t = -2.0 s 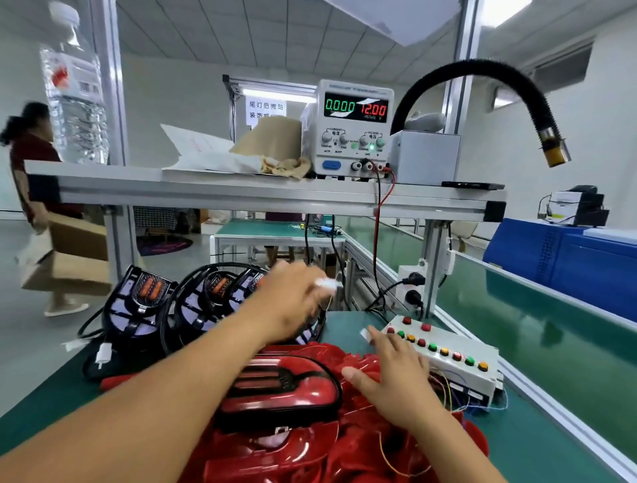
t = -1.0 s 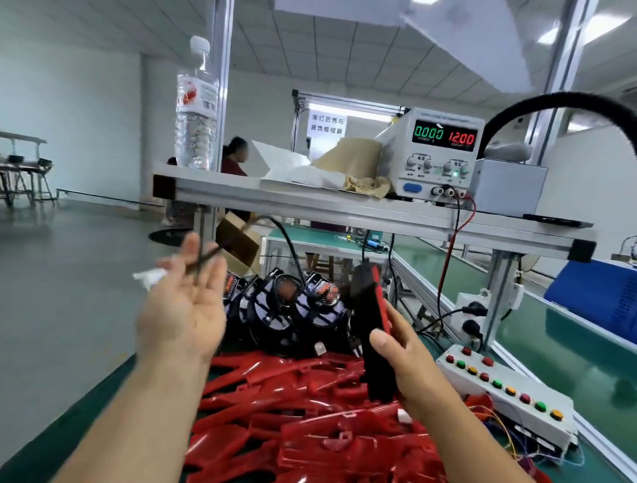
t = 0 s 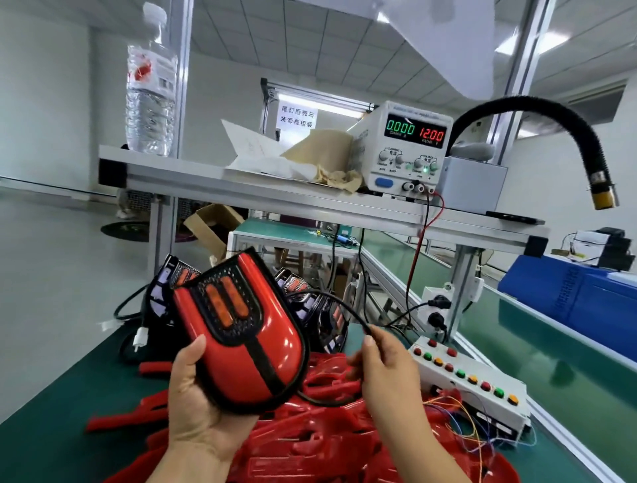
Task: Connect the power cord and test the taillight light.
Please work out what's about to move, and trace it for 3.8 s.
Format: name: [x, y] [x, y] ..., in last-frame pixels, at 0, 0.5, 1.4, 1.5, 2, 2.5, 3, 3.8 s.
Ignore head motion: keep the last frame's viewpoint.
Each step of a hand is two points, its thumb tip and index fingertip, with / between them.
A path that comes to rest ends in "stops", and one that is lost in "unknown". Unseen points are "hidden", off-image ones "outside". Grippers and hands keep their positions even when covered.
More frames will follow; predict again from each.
red and black taillight with cord: [242, 331] [299, 335] outside outside outside outside outside hidden
left hand: [209, 332]/[234, 316] [276, 326]/[300, 321] [546, 382]/[553, 367] [606, 385]/[619, 382] [633, 388]/outside [599, 351]/[574, 327] [580, 355]/[602, 352] outside
right hand: [365, 335]/[354, 326] [336, 384]/[330, 387] outside outside outside [633, 382]/[622, 385] outside unknown

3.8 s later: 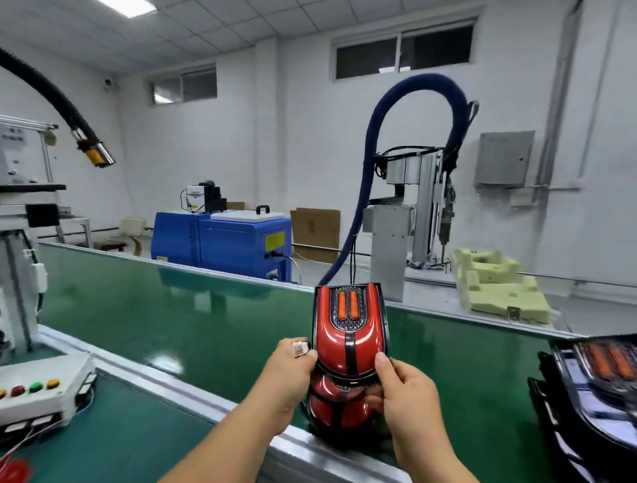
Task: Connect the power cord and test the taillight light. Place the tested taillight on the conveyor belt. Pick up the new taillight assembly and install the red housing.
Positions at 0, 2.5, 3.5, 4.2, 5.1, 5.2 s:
left hand: [311, 355]/[317, 349] outside outside outside unknown
right hand: [375, 356]/[362, 362] [6, 393]/[19, 413] outside outside outside outside

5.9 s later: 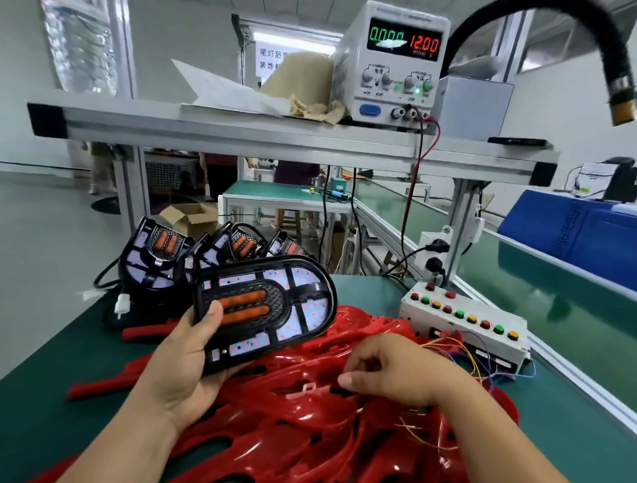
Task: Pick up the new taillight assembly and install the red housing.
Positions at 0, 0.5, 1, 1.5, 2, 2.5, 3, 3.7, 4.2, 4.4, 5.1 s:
black taillight assembly with cord: [264, 312] [261, 310] [264, 315] [290, 333] [290, 352] [297, 353] [302, 355] stops
curved red housing piece: [304, 406] [285, 420] [289, 395] [316, 299] [311, 314] stops
left hand: [220, 305]/[238, 290] [219, 302]/[235, 290] [215, 299]/[237, 289] [228, 298]/[271, 304] [244, 303]/[278, 312] [241, 302]/[282, 319] [242, 300]/[288, 321] [239, 305]/[269, 306] [247, 307]/[280, 313] [252, 305]/[278, 309] [246, 301]/[282, 314]
right hand: [335, 383]/[345, 385] [318, 447]/[297, 402] [334, 393]/[338, 394] [369, 316]/[349, 320] [357, 323]/[352, 324] [351, 314]/[367, 323] [355, 316]/[342, 317] [359, 317]/[342, 307] [355, 316]/[337, 312] [354, 316]/[335, 313] [352, 315]/[333, 316]

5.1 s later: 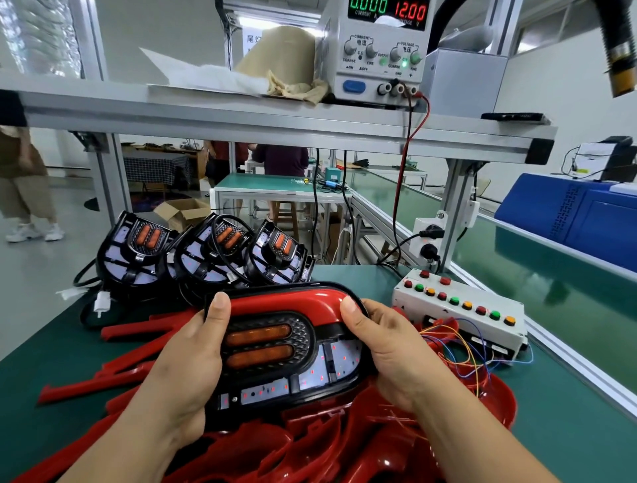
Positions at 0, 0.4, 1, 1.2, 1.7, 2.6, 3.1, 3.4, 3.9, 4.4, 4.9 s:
black taillight assembly with cord: [286, 349] [289, 348] [289, 350] [289, 347] [296, 321] [230, 288] [230, 293] [267, 310] [278, 321] [282, 320] [283, 314]
curved red housing piece: [295, 303] [298, 303] [299, 305] [298, 302] [309, 279] [228, 246] [233, 250] [276, 271] [291, 282] [291, 281] [292, 275]
curved red housing piece: hidden hidden hidden hidden hidden [224, 460] [252, 398] [309, 333] [304, 346] [301, 349] [303, 341]
left hand: [223, 293]/[265, 307] [239, 297]/[267, 307] [240, 296]/[263, 305] [240, 293]/[264, 303] [242, 291]/[285, 312] [162, 276]/[215, 282] [161, 277]/[214, 283] [199, 285]/[255, 302] [217, 289]/[267, 304] [258, 316]/[264, 294] [271, 371]/[270, 305]
right hand: [337, 304]/[318, 307] [332, 320]/[323, 310] [341, 300]/[318, 314] [342, 301]/[322, 310] [373, 272]/[329, 289] [249, 452]/[238, 438] [297, 358]/[302, 365] [356, 279]/[337, 301] [350, 287]/[337, 319] [342, 300]/[363, 308] [339, 316]/[325, 313]

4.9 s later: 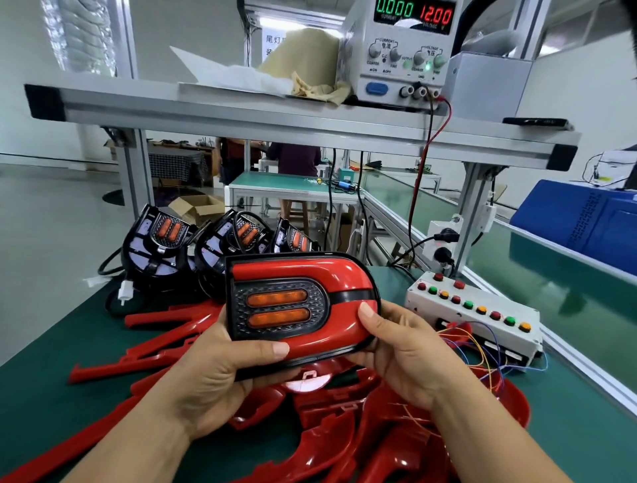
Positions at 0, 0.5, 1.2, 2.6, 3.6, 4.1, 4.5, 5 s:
black taillight assembly with cord: [302, 309] [309, 304] [313, 302] [309, 303] [327, 332] [326, 276] [246, 225] [205, 240]
curved red housing piece: [312, 271] [319, 266] [324, 266] [342, 283] [363, 327] [362, 267] [259, 211] [215, 212]
curved red housing piece: [320, 336] [326, 331] [328, 332] [287, 330] [300, 360] [304, 296] [212, 227] [174, 236]
left hand: [290, 362]/[288, 300] [280, 342]/[284, 294] [282, 338]/[288, 297] [271, 293]/[278, 271] [291, 309]/[298, 287] [300, 289]/[285, 252] [198, 227]/[234, 226] unknown
right hand: [357, 312]/[342, 310] [360, 313]/[348, 298] [362, 312]/[345, 294] [363, 288]/[328, 299] [354, 288]/[332, 297] [368, 282]/[336, 278] [400, 283]/[395, 280] [262, 293]/[258, 280]

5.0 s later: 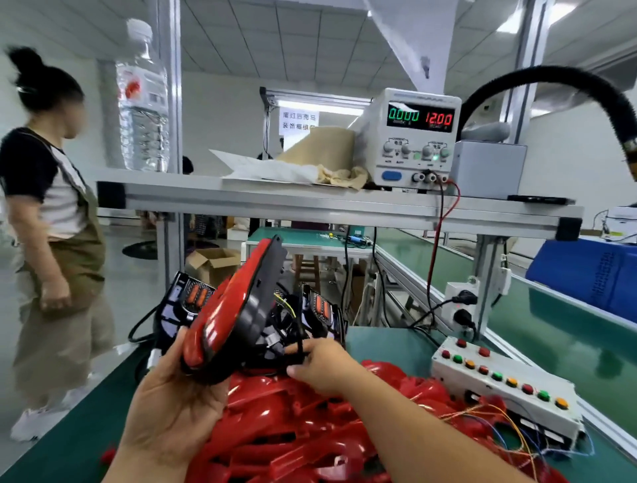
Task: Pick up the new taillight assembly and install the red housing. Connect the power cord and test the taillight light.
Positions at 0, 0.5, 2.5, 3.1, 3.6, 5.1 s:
black taillight assembly with cord: [235, 311] [218, 304] [296, 321] [363, 401] [355, 407] [384, 410]
curved red housing piece: [255, 293] [210, 297] [319, 295] [372, 377] [367, 381] [392, 389]
curved red housing piece: [219, 318] [180, 330] [285, 342] [361, 407] [348, 419] [384, 422]
white test connector with colored wires: [412, 426] [412, 426] [412, 426] hidden hidden [457, 338]
right hand: [288, 364]/[283, 350] [286, 342]/[274, 349] [493, 253]/[496, 263] [476, 284]/[479, 299] [465, 312]/[470, 331] [455, 341]/[454, 351]

